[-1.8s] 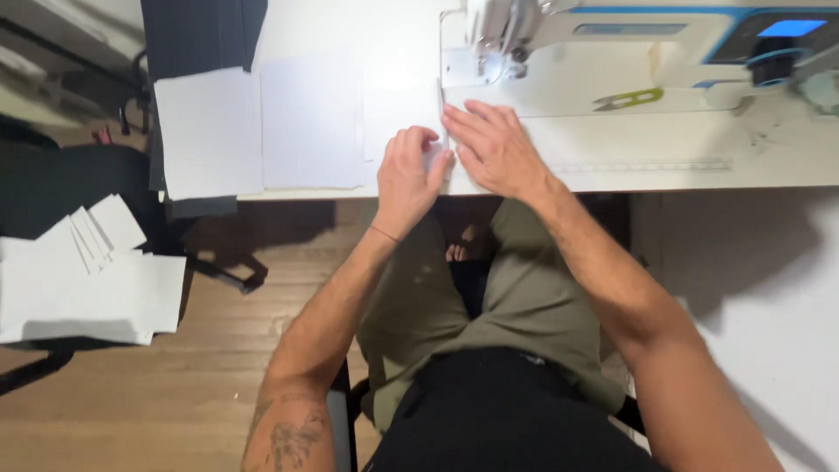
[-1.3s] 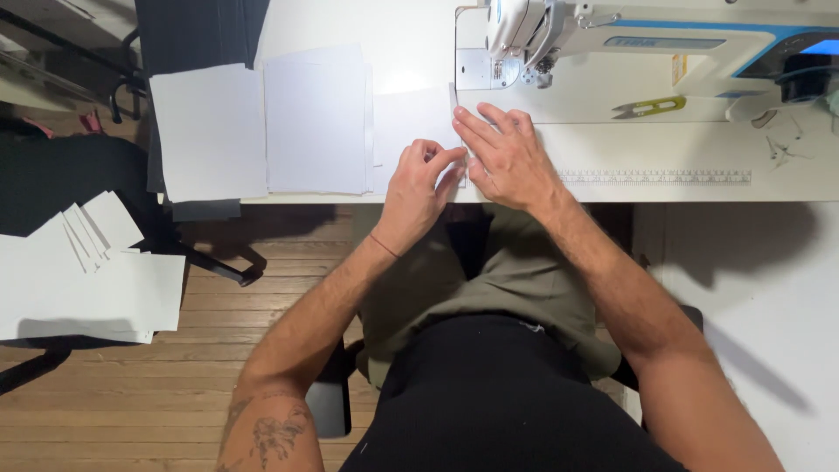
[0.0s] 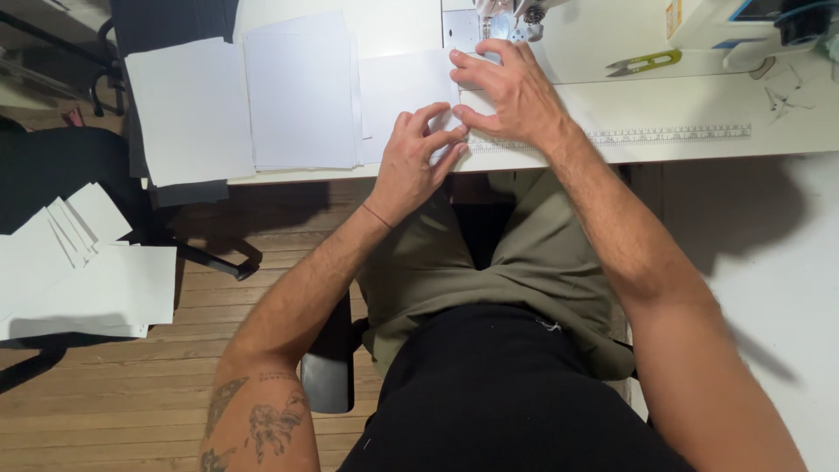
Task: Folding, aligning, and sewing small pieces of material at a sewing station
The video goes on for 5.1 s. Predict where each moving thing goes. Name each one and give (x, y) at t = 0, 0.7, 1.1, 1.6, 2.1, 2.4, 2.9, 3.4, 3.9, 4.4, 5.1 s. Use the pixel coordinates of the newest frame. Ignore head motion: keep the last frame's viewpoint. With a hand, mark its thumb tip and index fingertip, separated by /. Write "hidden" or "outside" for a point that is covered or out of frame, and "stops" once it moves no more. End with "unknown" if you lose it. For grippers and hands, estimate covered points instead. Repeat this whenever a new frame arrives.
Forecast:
small white fabric piece with folded edge: (408, 102) (429, 95) (434, 94) (431, 90) (432, 89) (431, 90) (432, 94) (429, 97) (473, 150) (495, 161) (493, 160)
left hand: (462, 144)/(463, 132) (493, 132)/(498, 121) (478, 82)/(474, 53) (492, 113)/(484, 51) (490, 116)/(483, 50) (491, 117)/(481, 50) (490, 112)/(491, 58) (484, 111)/(491, 57) (495, 128)/(476, 90) (489, 124)/(485, 121) (489, 130)/(478, 135)
right hand: (457, 110)/(455, 75) (491, 94)/(488, 61) (496, 95)/(490, 59) (494, 98)/(492, 60) (493, 96)/(491, 62) (488, 104)/(494, 62) (490, 116)/(485, 88) (483, 126)/(478, 92) (518, 134)/(527, 111) (528, 125)/(531, 117) (512, 128)/(509, 124)

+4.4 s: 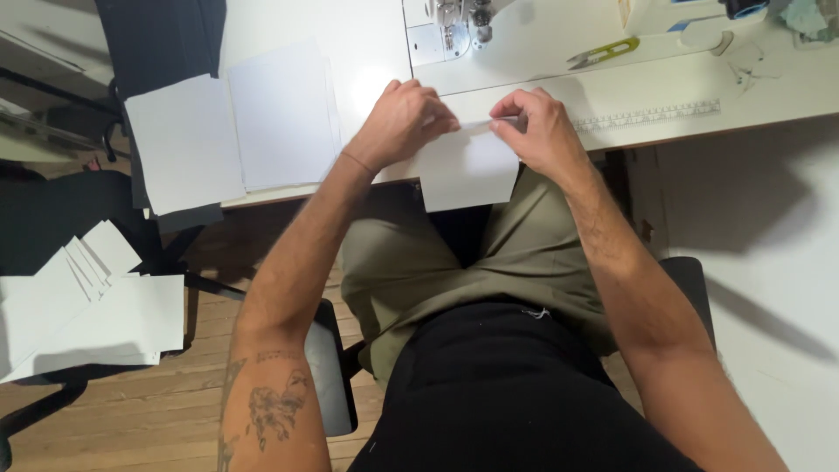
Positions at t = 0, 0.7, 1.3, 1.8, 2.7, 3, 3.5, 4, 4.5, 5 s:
small white fabric piece with folded edge: (468, 163) (466, 162) (468, 160) (474, 163) (476, 156) (481, 155) (482, 156) (475, 154) (469, 155) (437, 151)
left hand: (458, 128)/(455, 126) (458, 134)/(449, 139) (470, 127)/(464, 140) (454, 134)/(451, 140) (452, 128)/(454, 129) (456, 127)/(457, 124) (458, 124)/(454, 132) (442, 122)/(440, 130) (438, 121)/(436, 127) (425, 82)/(422, 95)
right hand: (494, 125)/(497, 118) (480, 129)/(478, 127) (481, 128)/(476, 131) (487, 127)/(485, 130) (498, 124)/(495, 127) (467, 124)/(470, 125) (471, 126)/(473, 126) (496, 118)/(500, 115) (510, 119)/(513, 117) (499, 128)/(502, 136)

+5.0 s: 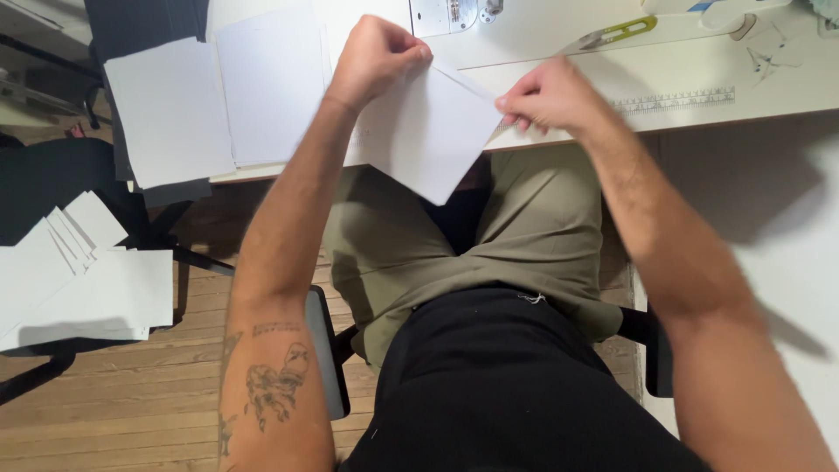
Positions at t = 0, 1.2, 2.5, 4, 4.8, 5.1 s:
small white fabric piece with folded edge: (433, 128) (413, 101) (399, 76) stops
left hand: (423, 53)/(419, 68) (477, 112)/(453, 53) (464, 86)/(447, 22) stops
right hand: (499, 107)/(501, 115) (466, 149)/(495, 135) outside (530, 34)/(515, 27) (463, 115)/(462, 81) (466, 116)/(464, 84)

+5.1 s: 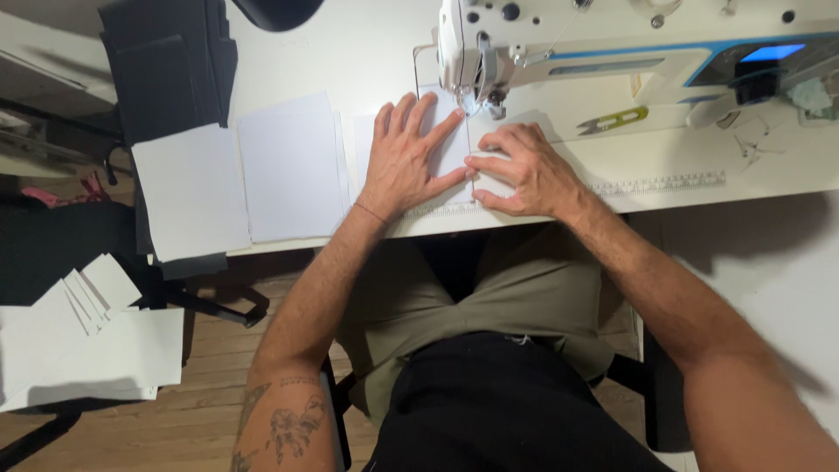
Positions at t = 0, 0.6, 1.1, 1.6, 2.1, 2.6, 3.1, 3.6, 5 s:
left hand: (470, 173)/(460, 114) (473, 171)/(460, 108) (473, 171)/(458, 117) (474, 173)/(457, 117) (473, 173)/(457, 117) (473, 180)/(456, 122) (478, 178)/(456, 127) (482, 186)/(466, 126) (476, 182)/(461, 126)
right hand: (473, 196)/(470, 166) (480, 189)/(469, 158) (484, 186)/(470, 157) (483, 186)/(470, 157) (483, 186)/(468, 157) (491, 179)/(484, 144) (626, 294)/(606, 301) (727, 353)/(715, 348) (642, 218)/(633, 225)

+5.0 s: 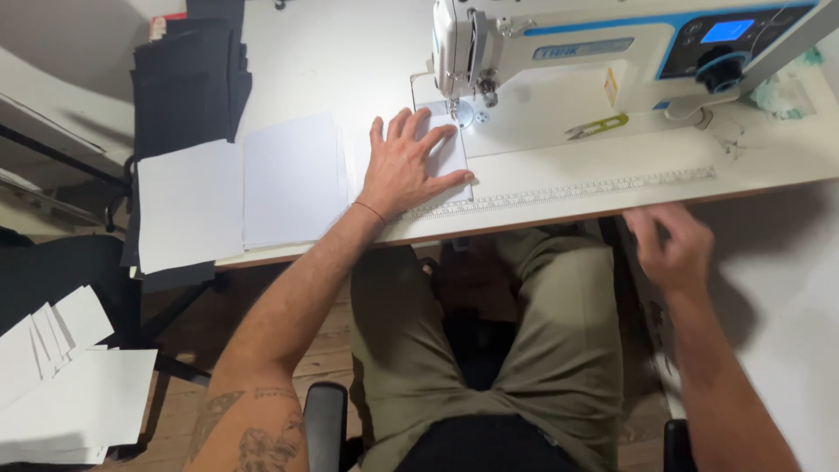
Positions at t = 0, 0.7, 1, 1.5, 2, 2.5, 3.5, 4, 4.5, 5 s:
left hand: (471, 176)/(453, 132) (468, 172)/(451, 128) (469, 171)/(451, 126) (469, 170)/(450, 126) (467, 170)/(450, 126) (470, 171)/(451, 125) (468, 168)/(448, 123) (469, 169)/(449, 124) (465, 165)/(445, 122) (465, 162)/(441, 114)
right hand: (639, 210)/(632, 220) (600, 144)/(634, 182) (601, 142)/(634, 180) (598, 143)/(625, 180) (595, 145)/(623, 181) (595, 145)/(622, 180) (669, 121)/(660, 102) (659, 123)/(673, 89) (452, 219)/(462, 183) (447, 219)/(460, 181)

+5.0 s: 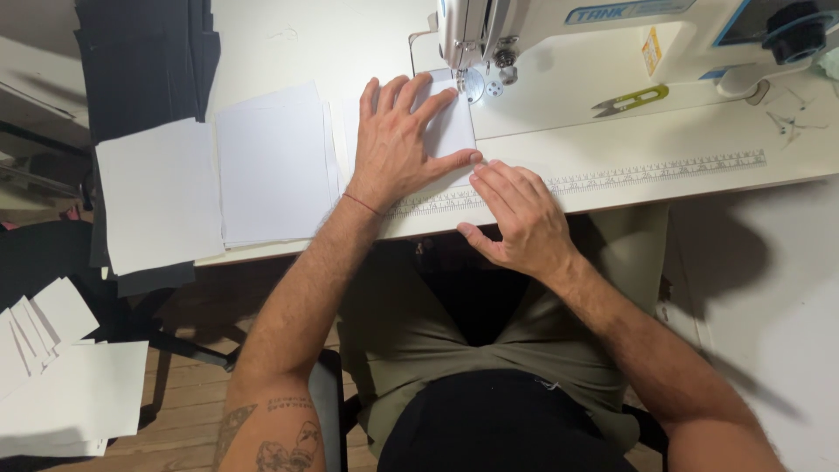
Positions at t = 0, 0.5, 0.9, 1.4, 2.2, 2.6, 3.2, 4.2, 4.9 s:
small white fabric piece with folded edge: (410, 139) (411, 133) (410, 130) (408, 127) (408, 121) (406, 119) (408, 118) stops
left hand: (479, 155)/(450, 94) (459, 140)/(451, 88) (456, 139)/(448, 84) (454, 134)/(446, 80) (454, 128)/(445, 70) (461, 127)/(443, 69) (466, 111)/(442, 71) (474, 123)/(442, 60) (474, 120)/(441, 54)
right hand: (457, 224)/(473, 178) (457, 224)/(471, 175) (457, 220)/(470, 172) (454, 217)/(470, 167) (451, 209)/(469, 157) (456, 203)/(469, 157) (463, 206)/(469, 157) (488, 181)/(472, 147) (490, 179)/(471, 145)

